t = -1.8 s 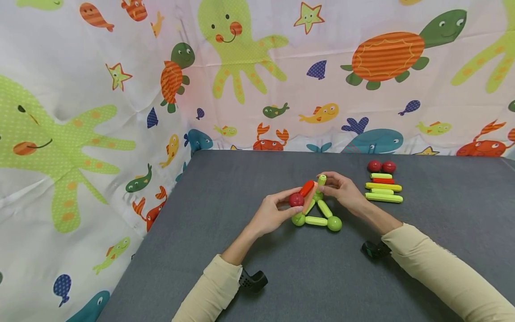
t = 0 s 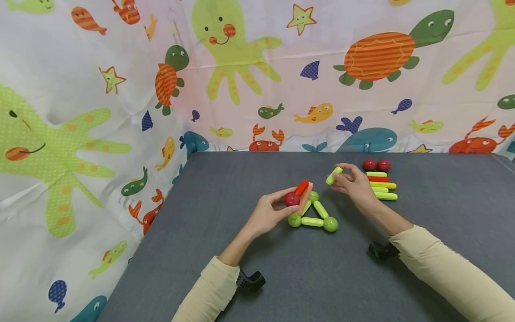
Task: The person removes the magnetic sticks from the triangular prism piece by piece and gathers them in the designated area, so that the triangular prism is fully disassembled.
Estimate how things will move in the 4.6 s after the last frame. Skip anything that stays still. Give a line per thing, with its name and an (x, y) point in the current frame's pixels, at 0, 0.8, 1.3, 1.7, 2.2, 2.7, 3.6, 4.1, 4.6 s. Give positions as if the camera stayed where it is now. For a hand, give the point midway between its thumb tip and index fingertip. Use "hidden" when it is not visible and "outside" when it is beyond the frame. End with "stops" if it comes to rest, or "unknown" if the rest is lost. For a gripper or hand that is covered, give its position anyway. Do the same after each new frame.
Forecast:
short lime-green magnetic stick: (334, 175) (367, 183) (384, 190) (385, 198) (385, 202) stops
right hand: (336, 170) (369, 176) (387, 184) (388, 193) (393, 197) (395, 201) (378, 200) (355, 191) (328, 190)

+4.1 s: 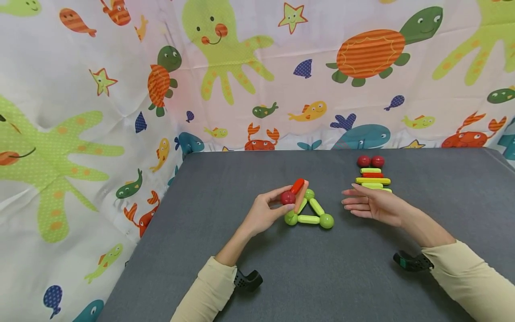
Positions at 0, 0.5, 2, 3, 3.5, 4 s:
short red magnetic stick: (298, 186) (298, 186) (299, 187) (313, 182) (325, 185) (346, 191)
left hand: (294, 196) (295, 196) (295, 196) (295, 197) (297, 201) (297, 210)
right hand: (349, 188) (323, 188) (301, 185) (316, 178) (328, 180) (349, 184)

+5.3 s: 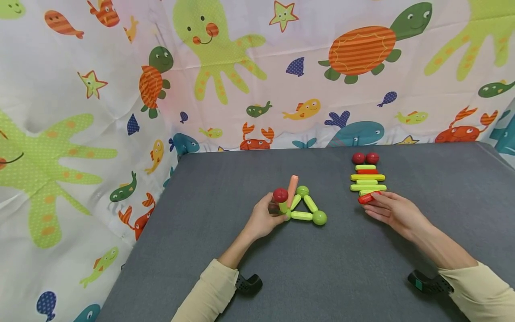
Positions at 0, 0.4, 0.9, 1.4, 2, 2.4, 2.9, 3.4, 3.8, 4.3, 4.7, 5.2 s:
red magnetic ball: (280, 195) (280, 195) (280, 195) (280, 195) (280, 195) (280, 195) (280, 195) (279, 195) (281, 195) (282, 195) (286, 186) (303, 176)
right hand: (373, 193) (378, 193) (378, 194) (378, 184) (341, 179) (319, 175) (301, 175) (284, 186) (283, 189) (283, 190) (288, 181) (305, 172)

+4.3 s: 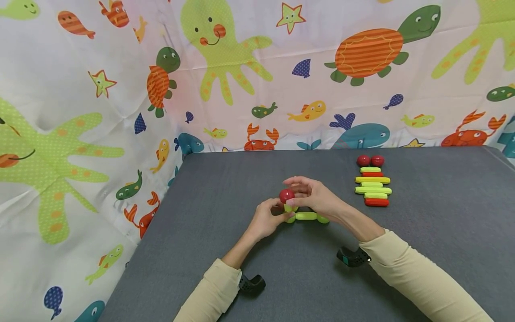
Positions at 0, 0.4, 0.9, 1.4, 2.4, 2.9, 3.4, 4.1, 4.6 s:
red magnetic ball: (286, 196) (291, 187) (309, 177) (341, 164) (381, 152) (393, 153) (392, 156) (391, 159) (389, 160)
right hand: (287, 191) (293, 182) (310, 174) (342, 161) (384, 149) (394, 150) unknown

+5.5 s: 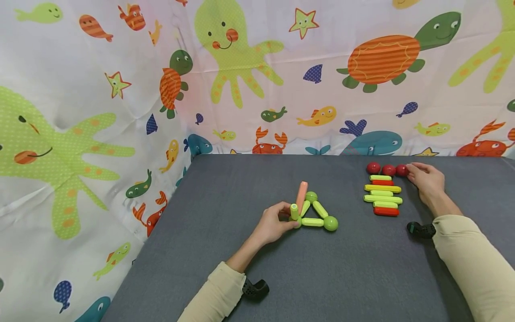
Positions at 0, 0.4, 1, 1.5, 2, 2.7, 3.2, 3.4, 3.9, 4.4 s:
right hand: (406, 164) (410, 163) (415, 157) (395, 153) (369, 161) (332, 177) (313, 184) (308, 186) (303, 188) (303, 187)

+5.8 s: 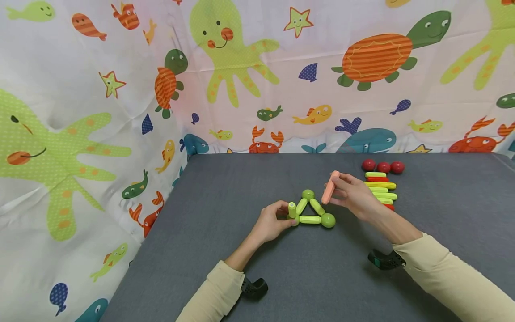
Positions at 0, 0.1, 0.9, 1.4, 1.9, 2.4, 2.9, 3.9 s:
long pink magnetic stick: (330, 188) (333, 188) (371, 198) (380, 204) (384, 211) stops
right hand: (334, 175) (337, 176) (378, 186) (393, 196) (395, 206) (396, 208) (406, 208) (386, 212)

